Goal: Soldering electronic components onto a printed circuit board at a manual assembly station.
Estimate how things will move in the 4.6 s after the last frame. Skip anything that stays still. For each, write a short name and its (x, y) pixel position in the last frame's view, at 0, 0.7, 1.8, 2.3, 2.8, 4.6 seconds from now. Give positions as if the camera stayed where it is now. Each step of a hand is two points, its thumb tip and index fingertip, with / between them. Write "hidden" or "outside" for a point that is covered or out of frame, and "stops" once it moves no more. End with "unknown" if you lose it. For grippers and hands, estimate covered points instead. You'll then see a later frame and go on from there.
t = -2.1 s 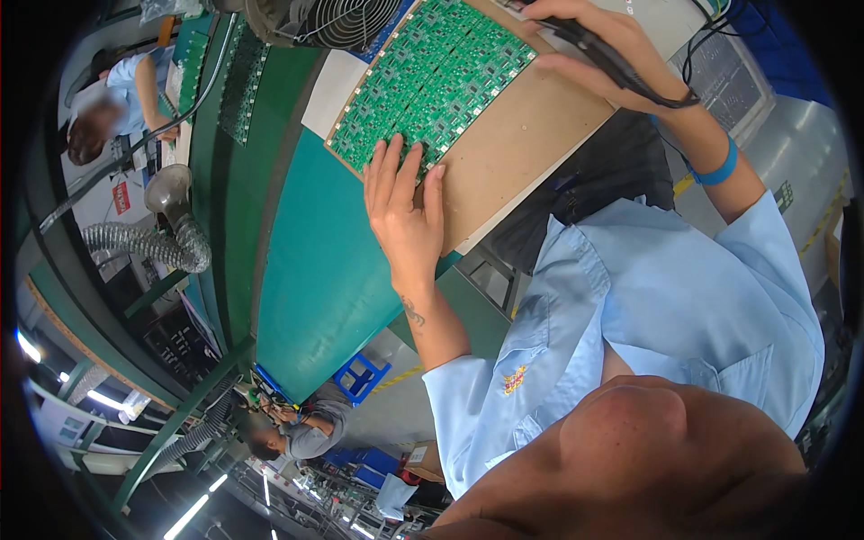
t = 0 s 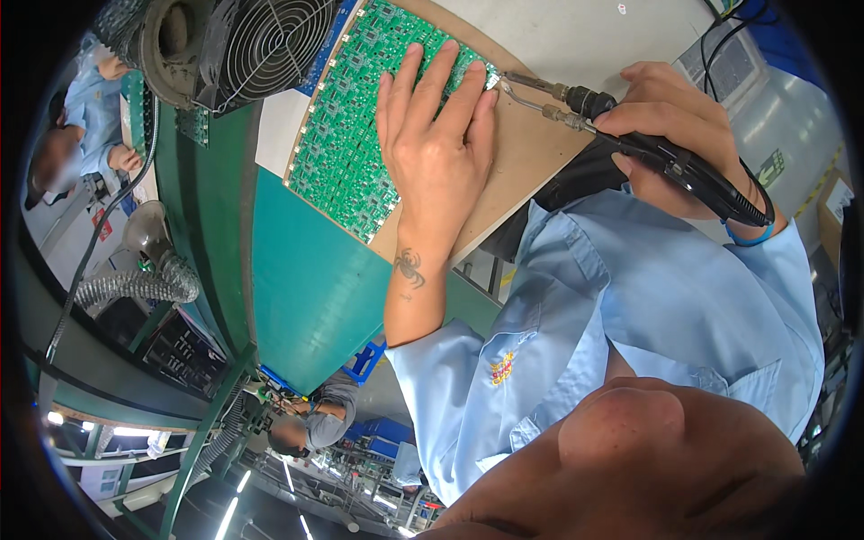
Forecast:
black soldering iron with solder feeder: (637, 140) (661, 134) hidden (661, 195) (666, 201) (628, 206)
right hand: (632, 156)/(602, 127) (649, 147)/(623, 108) unknown

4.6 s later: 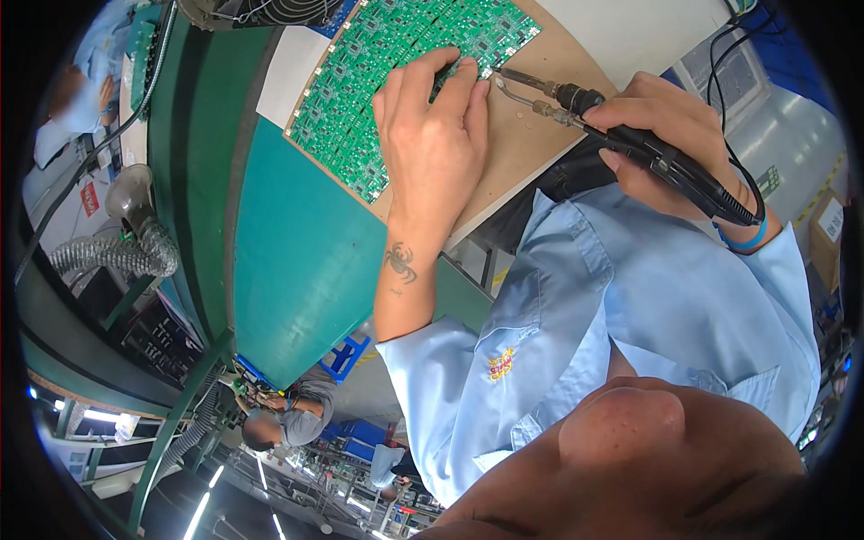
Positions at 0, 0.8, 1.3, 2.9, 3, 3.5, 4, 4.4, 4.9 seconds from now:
black soldering iron with solder feeder: (632, 140) (633, 132) (634, 132) (581, 131) (581, 131) (582, 122) (584, 125) (681, 20) (569, 138)
right hand: (615, 155)/(589, 120) (618, 150)/(587, 112) (621, 153)/(591, 113) (571, 151)/(532, 117) (570, 149)/(532, 116) (572, 145)/(529, 109) (576, 148)/(532, 111) (621, 17)/outside (558, 153)/(520, 120)

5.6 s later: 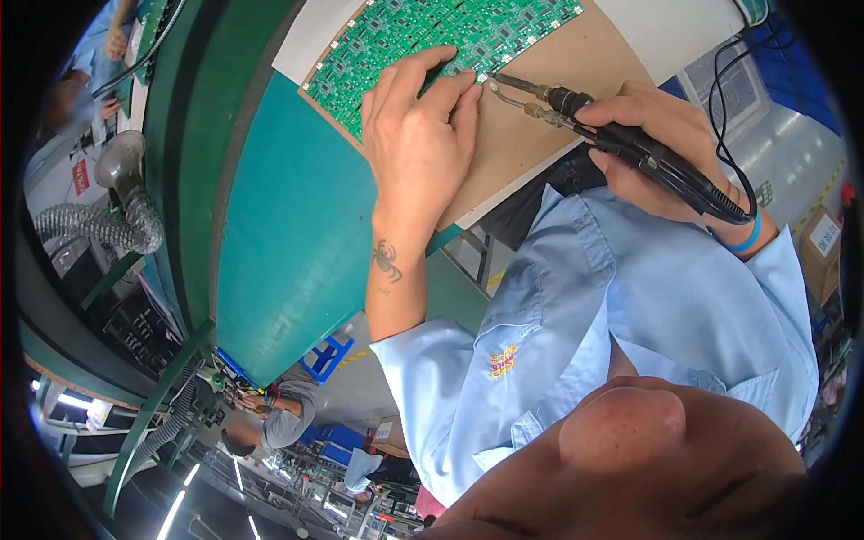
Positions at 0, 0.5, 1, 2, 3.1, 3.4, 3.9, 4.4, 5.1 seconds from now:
black soldering iron with solder feeder: (622, 140) hidden hidden (601, 148) (586, 143) (586, 142) (598, 145) (692, 6) (633, 71)

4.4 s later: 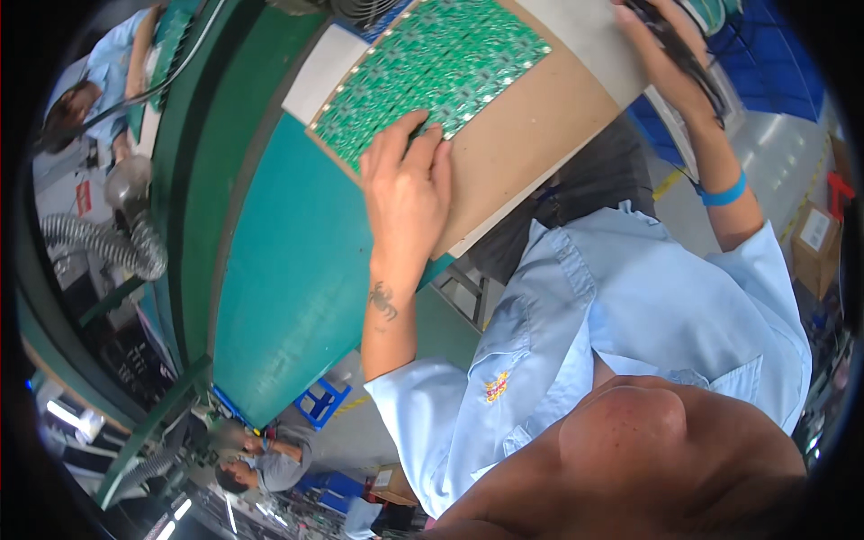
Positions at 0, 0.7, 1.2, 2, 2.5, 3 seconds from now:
black soldering iron with solder feeder: (661, 34) (612, 104) (645, 114) (587, 172) stops
green circuit board panel: (424, 81) (428, 91) (442, 82) stops
brown backing board: (460, 117) (463, 121) (480, 111) stops
left hand: (448, 147)/(443, 130) (379, 186)/(323, 170) (447, 149)/(413, 105) (465, 145)/(457, 128) stops
right hand: (623, 27)/outside (596, 124)/(584, 88) (621, 140)/(607, 104) (584, 192)/(558, 161) (582, 190)/(555, 159) (581, 187)/(550, 153)

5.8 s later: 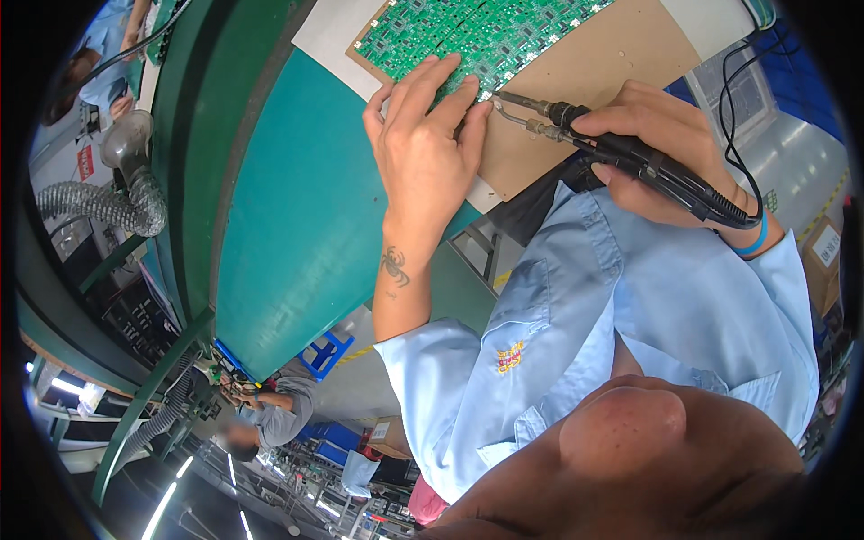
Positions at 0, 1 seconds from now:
black soldering iron with solder feeder: (620, 150) (653, 124)
right hand: (613, 171)/(580, 128) (635, 150)/(618, 98)

